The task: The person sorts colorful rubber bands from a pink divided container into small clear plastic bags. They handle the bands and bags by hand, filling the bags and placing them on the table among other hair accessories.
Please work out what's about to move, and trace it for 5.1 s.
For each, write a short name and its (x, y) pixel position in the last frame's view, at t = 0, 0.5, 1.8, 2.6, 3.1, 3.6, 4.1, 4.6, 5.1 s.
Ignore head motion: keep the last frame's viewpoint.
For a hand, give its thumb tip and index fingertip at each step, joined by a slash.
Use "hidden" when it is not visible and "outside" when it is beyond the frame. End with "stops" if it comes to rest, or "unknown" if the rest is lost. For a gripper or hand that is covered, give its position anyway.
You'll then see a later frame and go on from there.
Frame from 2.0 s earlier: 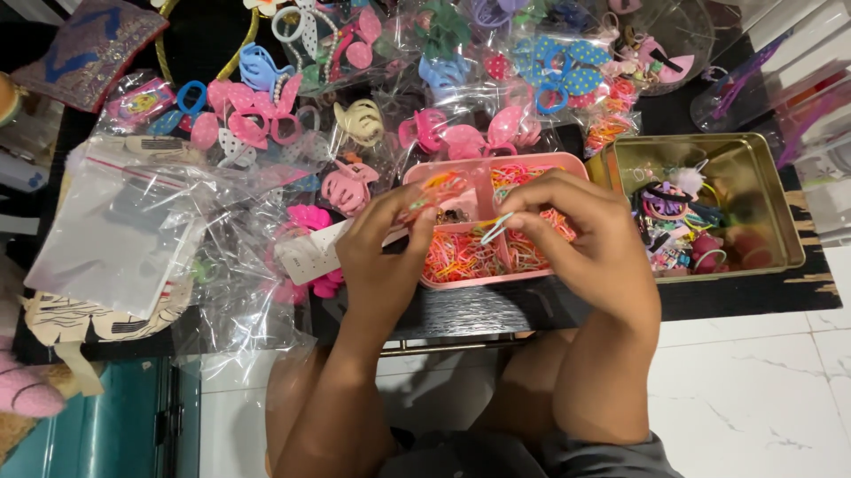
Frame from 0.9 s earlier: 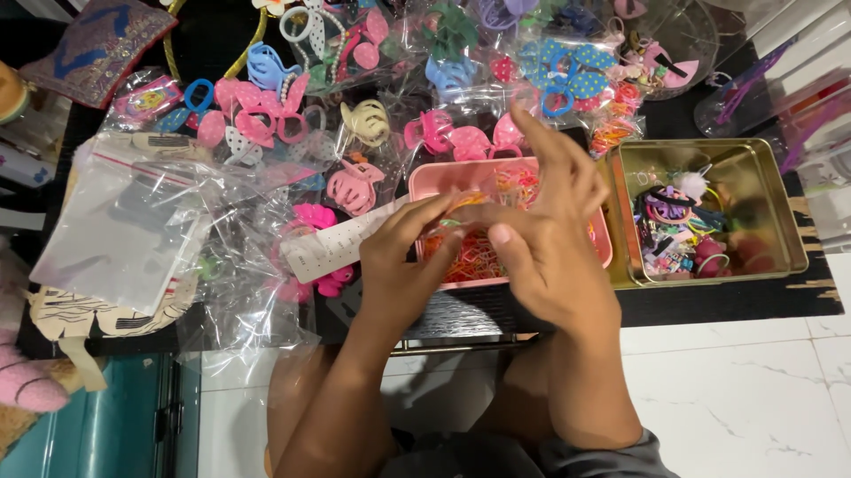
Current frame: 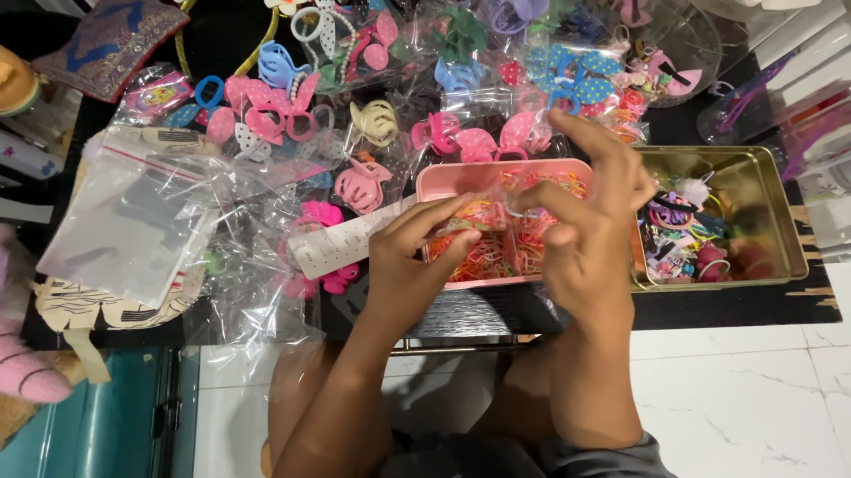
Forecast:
small clear bag of rubber bands: (473, 214) (475, 214) (391, 190) (398, 182) (427, 192) (457, 204) (462, 201) (431, 193) (413, 184)
yellow and orange rubber bands: hidden hidden hidden (486, 238) (550, 191) (526, 191) (486, 200) hidden hidden
left hand: (474, 234)/(468, 197) (470, 231)/(467, 203) (405, 200)/(386, 188) (409, 196)/(379, 177) (436, 207)/(395, 179) (465, 223)/(430, 187) (463, 217)/(440, 181) (444, 218)/(406, 179) (425, 199)/(399, 171)
right hand: (566, 235)/(514, 211) (534, 193)/(532, 198) (481, 268)/(469, 243) (484, 239)/(480, 225) (532, 187)/(540, 168) (525, 178)/(527, 175) (540, 186)/(521, 172) (466, 269)/(466, 247) (476, 254)/(470, 249)

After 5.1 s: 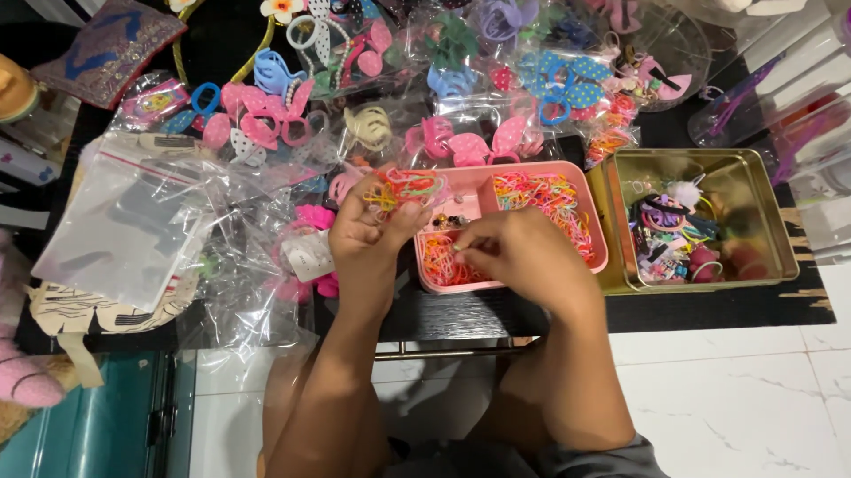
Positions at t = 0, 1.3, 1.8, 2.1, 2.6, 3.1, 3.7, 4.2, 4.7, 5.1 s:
small clear bag of rubber bands: (403, 190) (447, 213) (393, 183) (395, 194) (397, 195) (415, 202) (453, 214) (425, 202) (412, 198) (415, 198)
pinch of pale rubber bands: (456, 247) (462, 204) hidden hidden hidden hidden hidden hidden hidden hidden
yellow and pink rubber bands: hidden hidden hidden hidden (462, 247) (480, 246) (463, 205) hidden hidden hidden
left hand: (414, 205)/(389, 178) (436, 228)/(442, 191) (403, 204)/(393, 181) (416, 208)/(395, 187) (423, 207)/(400, 188) (438, 215)/(406, 187) (447, 228)/(445, 195) (441, 214)/(425, 191) (433, 208)/(410, 186) (431, 208)/(403, 180)
right hand: (466, 259)/(460, 254) (473, 211)/(466, 211) (483, 219)/(480, 222) (445, 274)/(441, 255) (473, 256)/(461, 235) (487, 253)/(480, 236) (486, 200)/(489, 181) (526, 200)/(491, 168) (461, 270)/(460, 262) (472, 258)/(467, 253)

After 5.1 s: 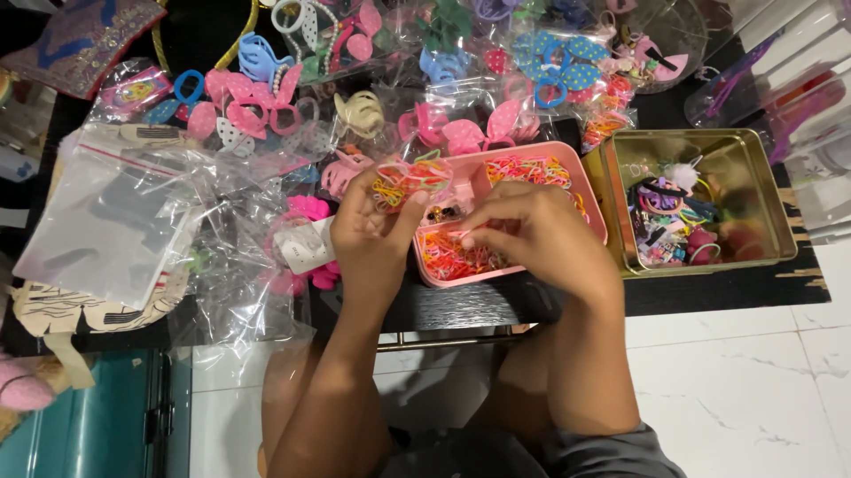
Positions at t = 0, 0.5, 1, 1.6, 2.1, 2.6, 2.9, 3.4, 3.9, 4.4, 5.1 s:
small clear bag of rubber bands: (410, 183) (453, 200) (461, 201) (445, 191) (396, 177) (394, 179) (395, 179) (400, 182) (420, 187) (465, 201) (466, 205)
pink and white rubber bands: (461, 235) (523, 185) (475, 179) hidden hidden hidden hidden hidden hidden hidden hidden
red-orange rubber bands: hidden hidden hidden hidden hidden hidden hidden (443, 252) (487, 208) (494, 186) (505, 172)
left hand: (427, 194)/(398, 165) (454, 212)/(438, 184) (457, 214)/(438, 183) (449, 210)/(428, 176) (403, 186)/(380, 160) (398, 185)/(377, 158) (406, 185)/(380, 157) (417, 187)/(389, 158) (436, 198)/(409, 170) (468, 216)/(455, 189) (471, 221)/(454, 189)
right hand: (469, 244)/(464, 238) (517, 192)/(525, 174) (525, 223)/(476, 184) (573, 242)/(487, 189) (454, 265)/(453, 244) (451, 263)/(446, 256) (454, 267)/(446, 239) (451, 257)/(447, 248) (485, 226)/(484, 213) (504, 184)/(504, 189) (512, 172)/(519, 175)

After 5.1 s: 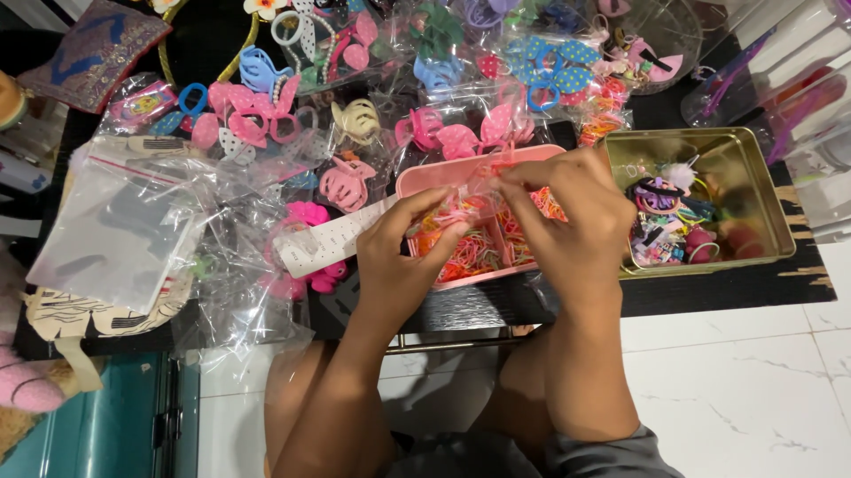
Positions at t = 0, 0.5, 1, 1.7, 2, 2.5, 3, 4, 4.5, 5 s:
small clear bag of rubber bands: (455, 208) (447, 207) (376, 181) (379, 183) (390, 188) (413, 193) (443, 201) (449, 214) (414, 195) (411, 197)
light pink rubber bands: hidden hidden hidden hidden (453, 262) (486, 194) (499, 186) hidden hidden hidden
left hand: (462, 224)/(445, 193) (455, 223)/(430, 184) (378, 190)/(365, 167) (387, 194)/(378, 177) (404, 196)/(386, 175) (439, 210)/(404, 170) (449, 213)/(433, 178) (452, 227)/(441, 178) (433, 209)/(396, 163) (433, 216)/(400, 170)
right hand: (498, 175)/(504, 178) (498, 191)/(480, 167) (445, 267)/(437, 243) (451, 272)/(445, 264) (457, 257)/(451, 253) (491, 194)/(495, 183) (507, 179)/(513, 181) (489, 190)/(460, 214) (471, 262)/(473, 251) (472, 247)/(467, 243)

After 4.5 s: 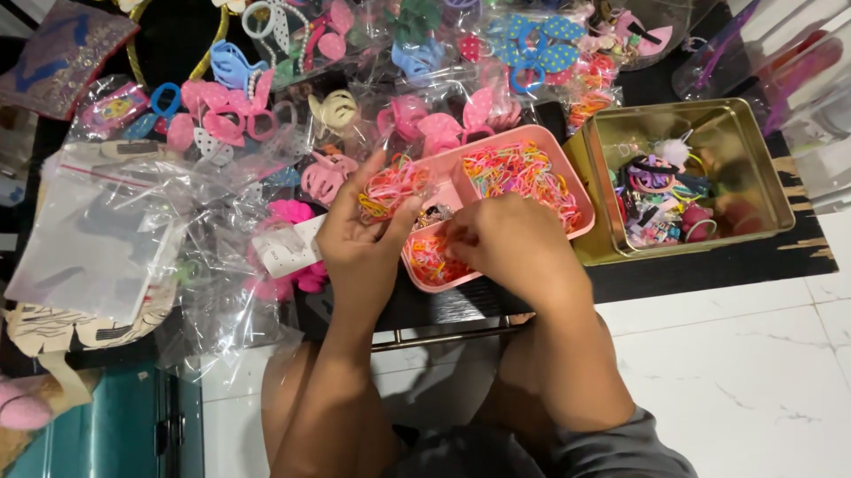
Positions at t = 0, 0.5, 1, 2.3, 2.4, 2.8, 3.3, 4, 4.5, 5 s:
small clear bag of rubber bands: (394, 186) (391, 189) (419, 193) (380, 188) (393, 188) (417, 195) (374, 184) (414, 193) (416, 195) (398, 192)
green rubber bands: hidden (450, 238) (469, 182) hidden hidden hidden hidden hidden hidden hidden
pale lilac rubber bands: hidden hidden hidden (451, 209) (476, 198) (437, 180) hidden hidden hidden hidden
purple and green rubber bands: hidden hidden hidden hidden hidden hidden hidden (490, 191) (439, 182) hidden
left hand: (414, 200)/(373, 153) (415, 206)/(377, 161) (423, 210)/(403, 167) (409, 202)/(375, 162) (412, 203)/(378, 163) (426, 206)/(403, 165) (397, 196)/(361, 157) (427, 209)/(406, 174) (427, 210)/(413, 172) (418, 201)/(396, 168)
right hand: (458, 252)/(460, 240) (458, 237)/(453, 233) (483, 177)/(498, 181) (453, 215)/(444, 209) (471, 201)/(460, 188) (442, 174)/(450, 177) (439, 259)/(445, 244) (500, 191)/(517, 183) (495, 151)/(488, 155) (439, 256)/(445, 250)

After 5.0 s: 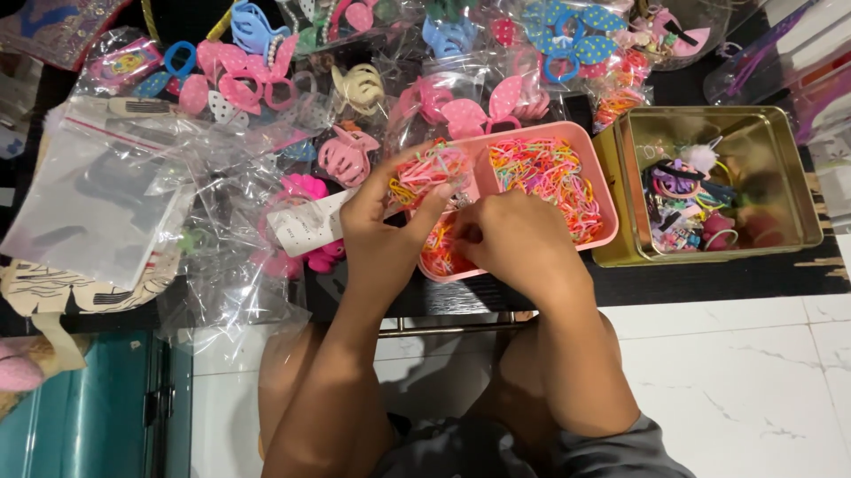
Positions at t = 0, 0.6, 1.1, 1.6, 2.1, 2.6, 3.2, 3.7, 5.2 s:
small clear bag of rubber bands: (428, 175) (450, 180) (459, 178) (404, 163) (406, 157) (411, 160) (439, 172) (464, 180) (443, 183)
white rubber band: hidden (514, 181) (474, 167) hidden hidden hidden hidden hidden hidden
bright pink rubber bands: hidden hidden hidden hidden hidden hidden (502, 212) (482, 150) hidden
left hand: (449, 186)/(429, 149) (452, 192)/(440, 166) (457, 194)/(442, 163) (429, 181)/(396, 144) (425, 174)/(399, 154) (430, 176)/(402, 152) (457, 191)/(429, 156) (451, 199)/(447, 160) (415, 170)/(413, 138)
right hand: (459, 246)/(465, 240) (523, 178)/(529, 180) (522, 153)/(528, 121) (448, 247)/(448, 234) (452, 262)/(448, 253) (441, 259)/(438, 249) (503, 226)/(512, 211) (522, 168)/(497, 132) (467, 156)/(465, 147)

